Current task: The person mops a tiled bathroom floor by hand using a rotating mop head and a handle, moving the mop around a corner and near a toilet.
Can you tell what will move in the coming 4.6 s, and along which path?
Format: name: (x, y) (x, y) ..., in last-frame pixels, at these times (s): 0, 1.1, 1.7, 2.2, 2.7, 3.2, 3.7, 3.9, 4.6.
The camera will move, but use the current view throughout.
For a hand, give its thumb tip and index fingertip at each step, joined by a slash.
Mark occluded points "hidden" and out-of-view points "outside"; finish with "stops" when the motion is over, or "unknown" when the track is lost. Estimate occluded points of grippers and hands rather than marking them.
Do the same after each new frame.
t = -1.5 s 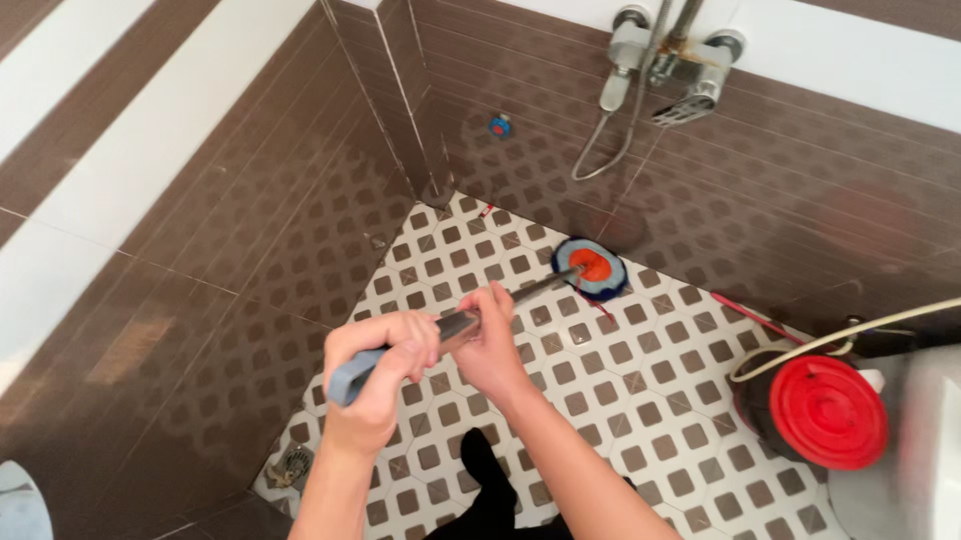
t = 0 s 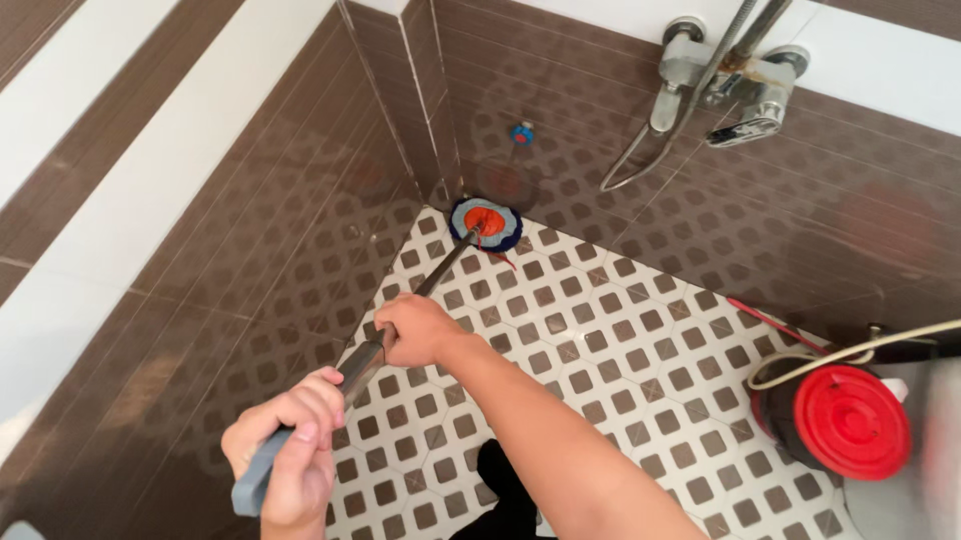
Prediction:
spin mop with metal handle and orange-blue head: (425, 288) (707, 426) (863, 456) (873, 450) (733, 385) (533, 307) (417, 270) (416, 278) (436, 320)
left hand: (312, 429)/(316, 439) outside outside outside (724, 465)/(716, 479) (464, 385)/(462, 413) (321, 340)/(321, 362) (296, 400)/(302, 411) (359, 484)/(359, 478)
right hand: (392, 332)/(389, 333) (615, 449)/(611, 442) (731, 464)/(745, 451) (719, 435)/(771, 400) (622, 396)/(642, 346) (468, 351)/(471, 303) (375, 325)/(369, 283) (381, 338)/(368, 322) (403, 374)/(412, 365)

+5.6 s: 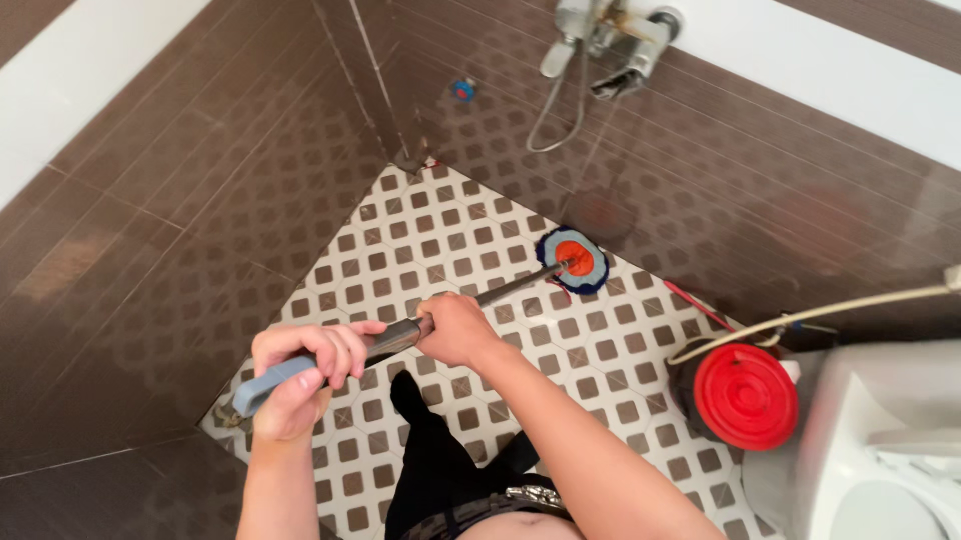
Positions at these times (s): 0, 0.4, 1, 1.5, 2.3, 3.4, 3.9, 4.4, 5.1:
spin mop with metal handle and orange-blue head: (482, 300) (585, 336) (615, 351) (605, 348) (465, 238) (279, 165) (277, 164) (276, 210) (487, 293)
left hand: (311, 377)/(326, 377) (448, 403)/(447, 402) (509, 427)/(502, 423) (547, 440)/(538, 429) (354, 231)/(359, 248) (153, 204)/(164, 225) (164, 201)/(168, 222) (84, 291)/(120, 305) (319, 320)/(330, 333)
right hand: (429, 332)/(434, 331) (513, 361)/(513, 353) (544, 377)/(551, 364) (540, 381)/(586, 346) (418, 272)/(458, 234) (264, 242)/(265, 206) (283, 235)/(270, 210) (255, 280)/(268, 274) (433, 328)/(442, 319)

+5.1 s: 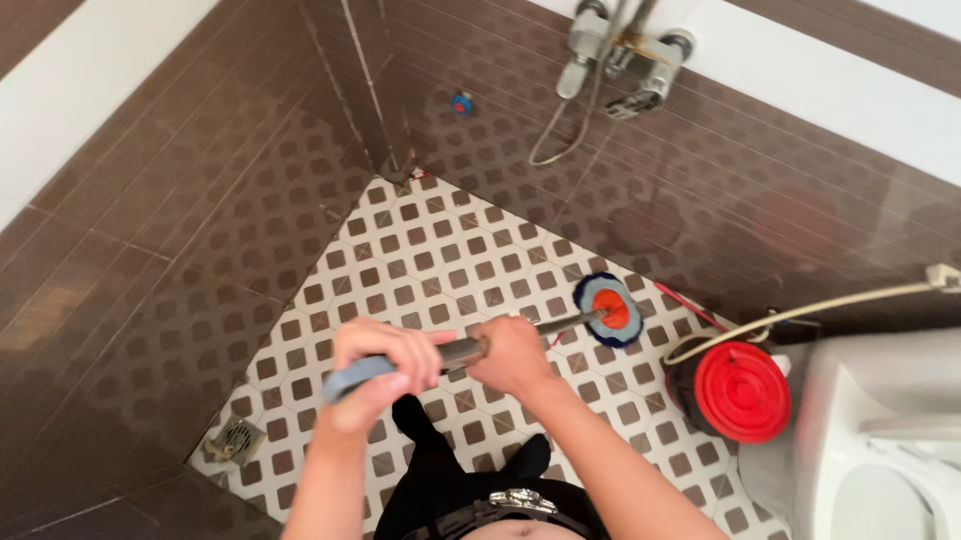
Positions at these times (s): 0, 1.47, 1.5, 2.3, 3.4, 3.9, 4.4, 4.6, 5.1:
spin mop with metal handle and orange-blue head: (541, 328) (454, 320) (441, 316) (189, 289) (371, 390) (575, 447) (621, 466) (610, 472) (571, 434)
left hand: (399, 382)/(402, 390) (301, 351)/(303, 371) (282, 349)/(285, 371) (25, 394)/(15, 416) outside/(165, 539) outside/(430, 534) outside outside (456, 457)/(453, 446)
right hand: (471, 361)/(478, 350) (395, 339)/(419, 300) (383, 336)/(406, 298) (182, 352)/(185, 328) (312, 417)/(318, 409) (485, 432)/(499, 436) (520, 444)/(538, 452) (509, 449)/(531, 463) (471, 419)/(544, 381)

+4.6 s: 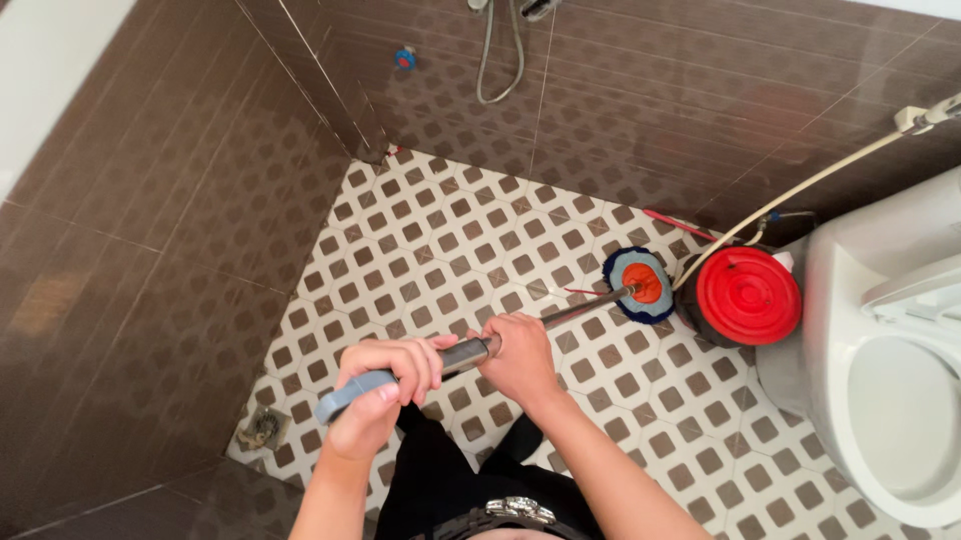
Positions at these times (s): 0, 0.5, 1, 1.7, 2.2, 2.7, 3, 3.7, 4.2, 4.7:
spin mop with metal handle and orange-blue head: (548, 321) (511, 298) (424, 272) (157, 229) (126, 230) (157, 244) (207, 257) (472, 274) (546, 301) (510, 294)
left hand: (391, 399)/(398, 404) (377, 307)/(376, 300) (271, 274)/(279, 299) outside/(0, 306) outside outside (17, 376)/(21, 368) (285, 318)/(304, 310) (409, 359)/(419, 351) (382, 333)/(385, 353)
right hand: (468, 336)/(492, 347) (433, 319)/(499, 275) (375, 302)/(416, 250) (146, 311)/(155, 241) (149, 301)/(131, 282) (166, 321)/(185, 305) (206, 336)/(230, 311) (419, 312)/(433, 304) (496, 334)/(503, 321) (480, 329)/(503, 286)

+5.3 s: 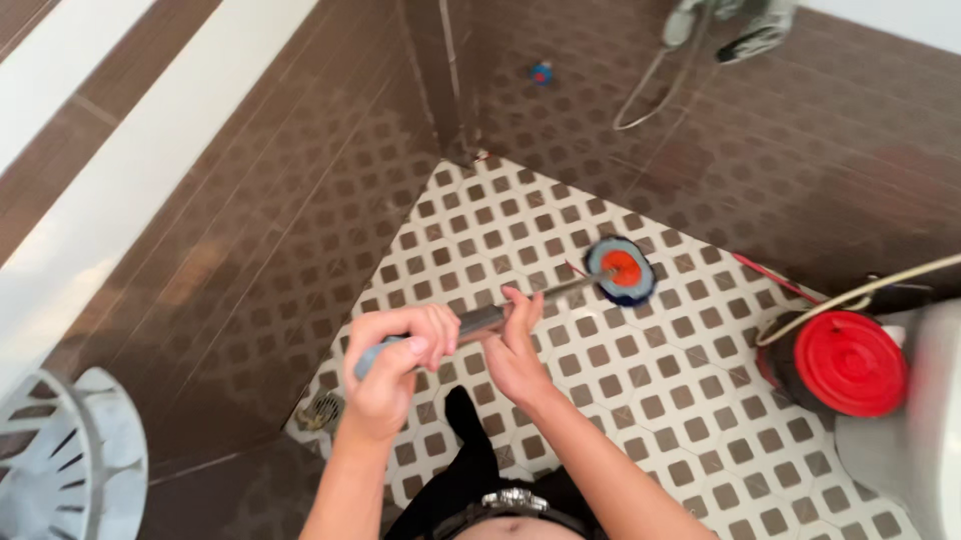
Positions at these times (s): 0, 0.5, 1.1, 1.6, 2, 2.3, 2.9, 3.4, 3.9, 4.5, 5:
spin mop with metal handle and orange-blue head: (544, 295) (354, 258) (324, 266) (354, 280) (474, 292) (599, 317) (756, 379) (705, 396) (607, 374) (351, 316) (267, 308)
left hand: (417, 347)/(424, 366) (221, 393)/(227, 385) (162, 390)/(182, 407) (127, 380)/(159, 387) (234, 291)/(263, 303) (419, 273)/(434, 279) (621, 375)/(627, 370) (568, 435)/(579, 426) (476, 393)/(479, 426) (110, 393)/(135, 417) (84, 437)/(91, 450)
right hand: (488, 335)/(506, 291) (337, 325)/(334, 283) (301, 332)/(311, 313) (312, 324)/(313, 321) (395, 311)/(411, 317) (508, 315)/(517, 321) (649, 374)/(650, 367) (611, 412)/(631, 382) (520, 388)/(556, 348) (279, 375)/(314, 298) (250, 370)/(240, 345)

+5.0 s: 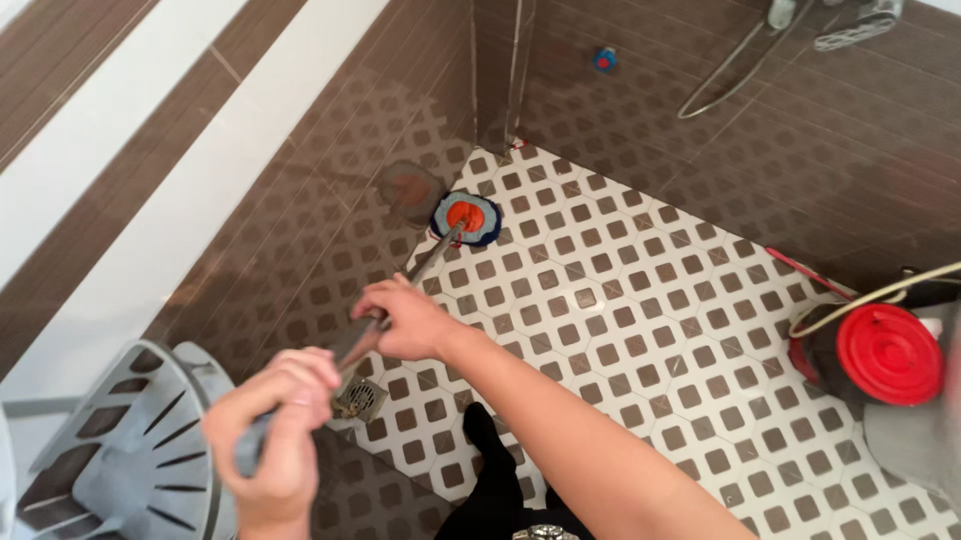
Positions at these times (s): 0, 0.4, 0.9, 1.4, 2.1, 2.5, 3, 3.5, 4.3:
spin mop with metal handle and orange-blue head: (416, 278) (423, 292) (492, 337) (674, 370) (859, 418) (847, 430) (783, 401) (615, 348) (416, 281)
left hand: (306, 398)/(310, 412) (317, 410)/(336, 420) (319, 460)/(340, 448) (522, 428)/(536, 409) (780, 458)/(793, 455) (779, 496)/(791, 490) (724, 425)/(729, 449) (508, 367)/(518, 392) (363, 380)/(348, 393)
right hand: (371, 345)/(356, 319) (379, 345)/(384, 334) (422, 381)/(431, 370) (572, 381)/(580, 378) (741, 415)/(754, 414) (732, 434)/(747, 412) (671, 395)/(697, 367) (513, 354)/(535, 320) (384, 333)/(376, 301)

